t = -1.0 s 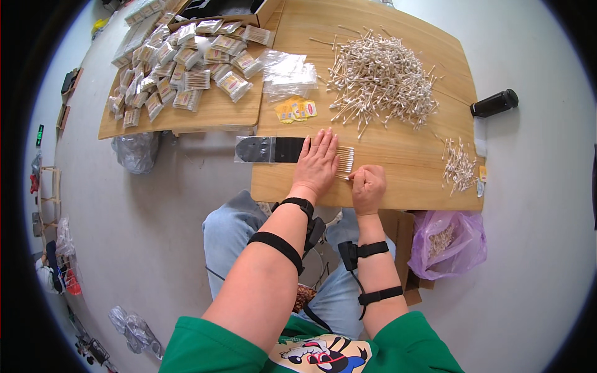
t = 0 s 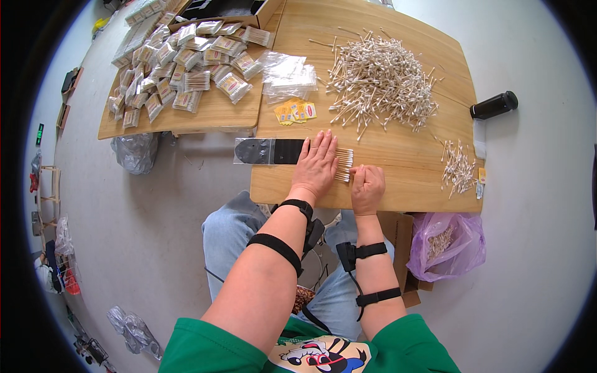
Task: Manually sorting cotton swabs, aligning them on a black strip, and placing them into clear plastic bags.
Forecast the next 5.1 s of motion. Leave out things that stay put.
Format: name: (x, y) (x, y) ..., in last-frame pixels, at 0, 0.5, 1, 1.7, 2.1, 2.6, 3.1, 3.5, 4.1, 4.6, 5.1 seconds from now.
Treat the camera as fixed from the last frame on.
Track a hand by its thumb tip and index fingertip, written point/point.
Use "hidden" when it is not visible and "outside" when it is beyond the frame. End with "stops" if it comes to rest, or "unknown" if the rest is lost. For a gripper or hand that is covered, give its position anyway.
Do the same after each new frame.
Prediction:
row of cotton swabs: (341, 165) (342, 168) (342, 170) (342, 169) (341, 168) (340, 167) (334, 163) (307, 154) (290, 149) (281, 153) (279, 151)
right hand: (361, 167)/(354, 171) (360, 165)/(353, 167) (359, 162)/(354, 163) (357, 159)/(353, 159) (354, 151)/(349, 152) (336, 178)/(348, 154) (336, 176)/(345, 152) (311, 167)/(317, 140) (294, 161)/(296, 135) (280, 167)/(297, 136) (275, 167)/(299, 136)

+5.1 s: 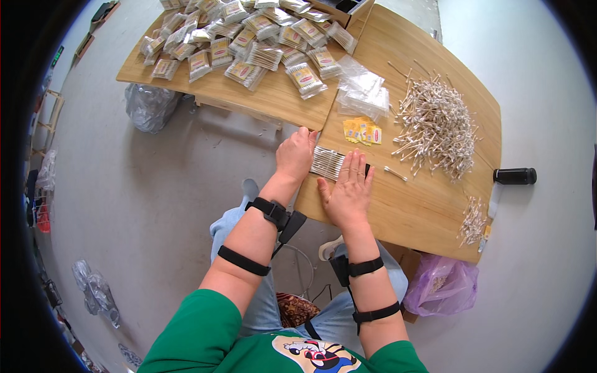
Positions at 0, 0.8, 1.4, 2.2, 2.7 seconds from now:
black strip: (326, 164) (344, 169) (351, 171) (346, 174) (329, 175)
clear plastic bag: (308, 156) (313, 157) (321, 156) stops
yellow label card: (374, 135) (374, 135) (380, 137) (346, 167) (329, 164)
left hand: (315, 132)/(305, 139) (322, 137)/(308, 140) (332, 147)/(312, 142) (332, 146)/(314, 144) (327, 143)/(313, 144)
right hand: (319, 178)/(352, 154) (362, 154)/(378, 136) (378, 137)/(388, 134) (355, 162)/(358, 164) (336, 159)/(340, 156)

